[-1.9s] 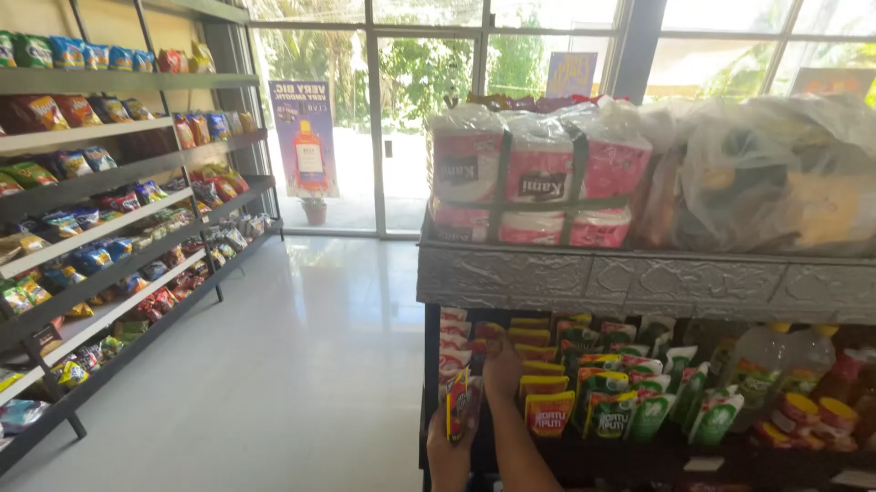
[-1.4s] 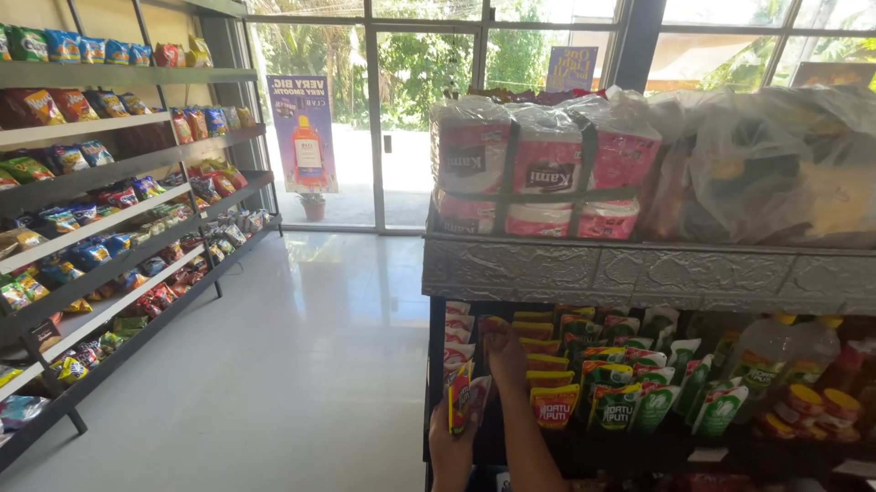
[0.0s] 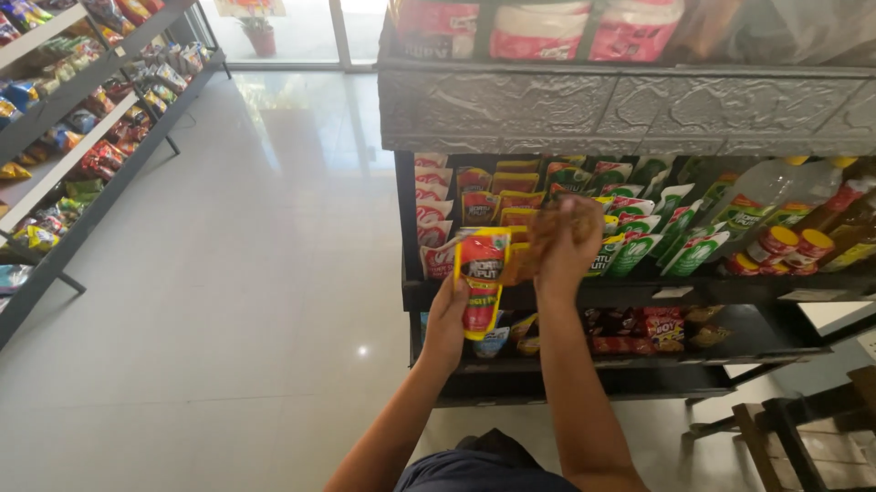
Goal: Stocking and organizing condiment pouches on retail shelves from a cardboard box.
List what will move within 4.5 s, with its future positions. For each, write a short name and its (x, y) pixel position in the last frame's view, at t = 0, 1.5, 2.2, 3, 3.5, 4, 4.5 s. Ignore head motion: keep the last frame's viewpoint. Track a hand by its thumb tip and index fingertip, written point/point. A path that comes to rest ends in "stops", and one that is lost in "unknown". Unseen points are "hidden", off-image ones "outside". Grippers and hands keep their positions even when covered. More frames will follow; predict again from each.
orange patterned cloth: (547, 235) (497, 217) (534, 314) outside outside outside hidden
red and yellow Datu Puti pouch: (480, 282) (475, 253) (489, 247) hidden hidden hidden hidden
left hand: (465, 283)/(478, 268) (456, 274)/(463, 247) (509, 301)/(505, 290) outside outside outside outside
right hand: (555, 206)/(554, 205) (493, 207)/(495, 203) (519, 302)/(526, 287) outside outside outside outside

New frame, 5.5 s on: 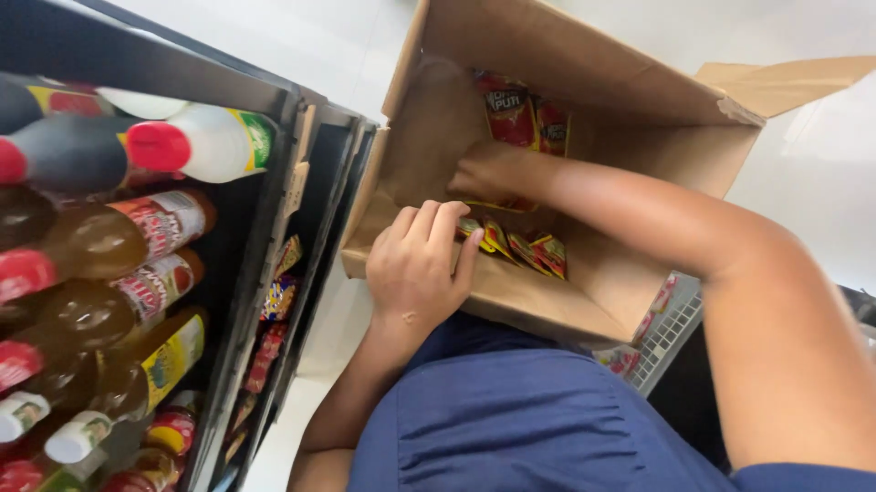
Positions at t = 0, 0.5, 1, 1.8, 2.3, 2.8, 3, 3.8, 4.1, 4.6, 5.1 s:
red and yellow Datu Puti pouch: hidden (560, 217) (618, 340) outside outside outside outside (514, 491) outside (474, 468) outside
red and yellow Datu Puti pouch: hidden (517, 259) (570, 372) hidden hidden hidden hidden outside outside outside outside
left hand: (478, 231)/(463, 210) (461, 256)/(488, 265) (484, 279)/(573, 223) outside outside/(471, 444) outside outside outside/(438, 478) outside/(419, 480) outside/(408, 463) outside
right hand: (464, 192)/(471, 188) (634, 305)/(625, 314) (700, 466)/(691, 480) outside outside outside outside outside outside outside outside

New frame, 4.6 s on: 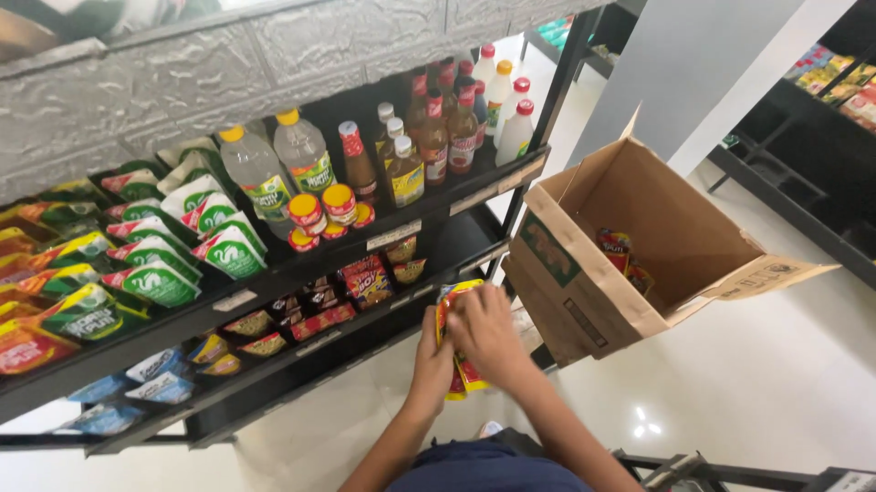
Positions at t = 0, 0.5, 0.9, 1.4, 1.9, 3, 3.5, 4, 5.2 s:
orange patterned cloth: (465, 313) (460, 332) (420, 331) (242, 353) (93, 353) outside (15, 308) (38, 282) hidden
red and yellow Datu Puti pouch: (465, 335) (429, 322) (395, 338) (207, 405) (143, 424) outside outside outside outside
red and yellow Datu Puti pouch: (422, 349) (404, 328) (372, 360) (178, 443) (111, 457) outside outside outside outside
left hand: (450, 326)/(445, 304) (427, 320)/(412, 308) (399, 350)/(373, 330) (201, 425)/(160, 417) (145, 436)/(113, 424) outside outside outside outside
right hand: (451, 322)/(458, 311) (439, 351)/(443, 310) (405, 328)/(416, 308) (258, 344)/(252, 316) (75, 366)/(80, 355) outside outside outside outside

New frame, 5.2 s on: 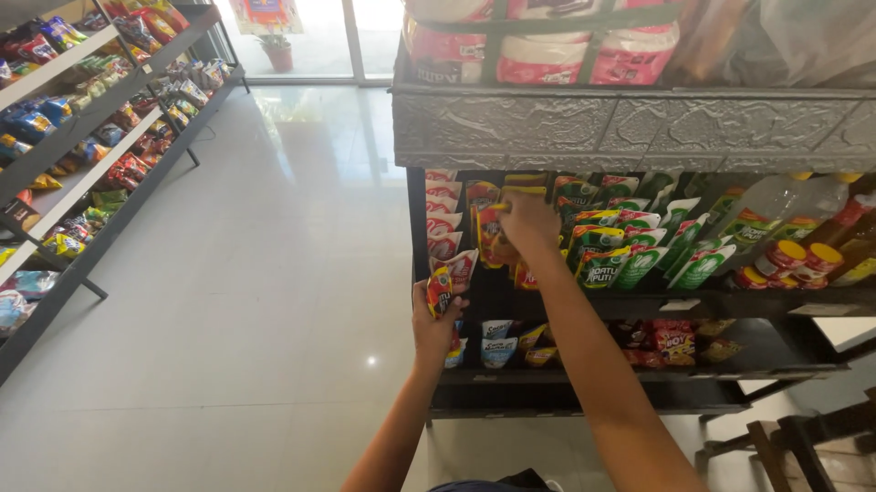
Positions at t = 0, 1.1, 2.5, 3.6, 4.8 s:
orange patterned cloth: hidden (458, 294) (472, 402) (518, 311) hidden
red and yellow Datu Puti pouch: (439, 291) (458, 357) (470, 341) (482, 331) (490, 250)
left hand: (457, 296)/(440, 284) (429, 304)/(455, 295) (458, 323)/(479, 321) (491, 326)/(476, 320) (466, 256)/(467, 246)
right hand: (500, 215)/(505, 203) (451, 330)/(448, 292) (465, 377)/(479, 333) (507, 322)/(519, 306) (496, 245)/(501, 237)

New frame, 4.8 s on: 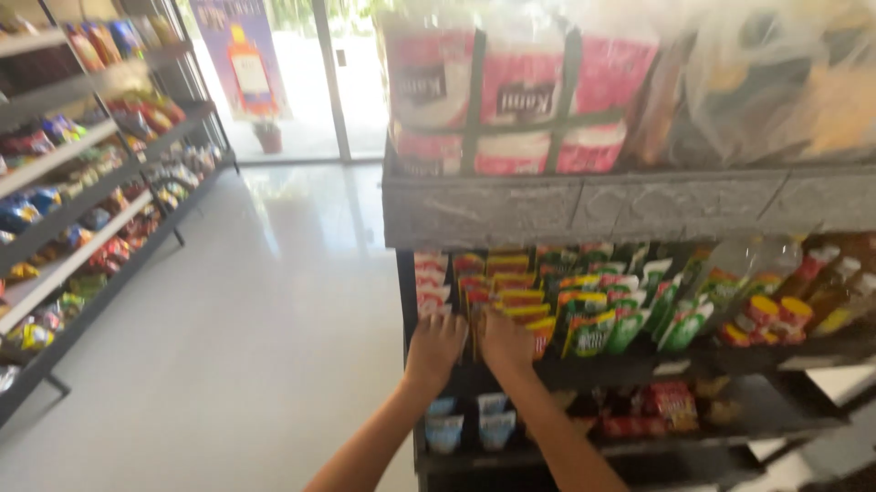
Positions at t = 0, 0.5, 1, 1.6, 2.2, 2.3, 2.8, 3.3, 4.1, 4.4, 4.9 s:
orange patterned cloth: hidden (503, 384) (689, 488) outside outside outside outside hidden hidden hidden hidden
red and yellow Datu Puti pouch: (476, 332) (491, 342) (491, 342) hidden hidden hidden hidden hidden hidden hidden hidden
left hand: (454, 334)/(454, 325) (486, 375)/(481, 352) (631, 478)/(625, 459) outside outside outside outside outside outside stops
right hand: (483, 321)/(488, 312) (498, 393)/(520, 359) (722, 479)/(727, 484) outside outside outside outside outside outside outside outside

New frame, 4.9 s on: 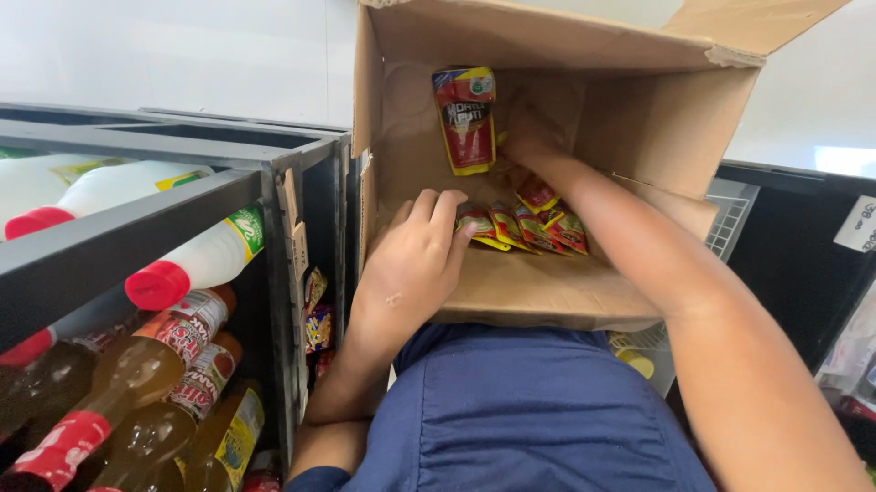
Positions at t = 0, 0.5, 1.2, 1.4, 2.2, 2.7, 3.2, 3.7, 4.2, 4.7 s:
orange patterned cloth: hidden (558, 264) hidden hidden (797, 422) outside outside outside outside outside
bunch of three red Datu Puti pouches: (527, 225) (504, 221) (489, 223) (481, 235) hidden hidden hidden outside outside outside
left hand: (472, 225)/(460, 201) (474, 231)/(461, 206) (475, 248)/(465, 221) (464, 265)/(455, 236) outside/(598, 321) (759, 399)/(724, 312) outside/(658, 393) outside outside outside
right hand: (502, 141)/(518, 97) (505, 223)/(500, 216) (487, 246)/(467, 221) (474, 259)/(465, 247) (706, 325)/(611, 337) outside/(821, 314) outside/(698, 465) outside outside outside

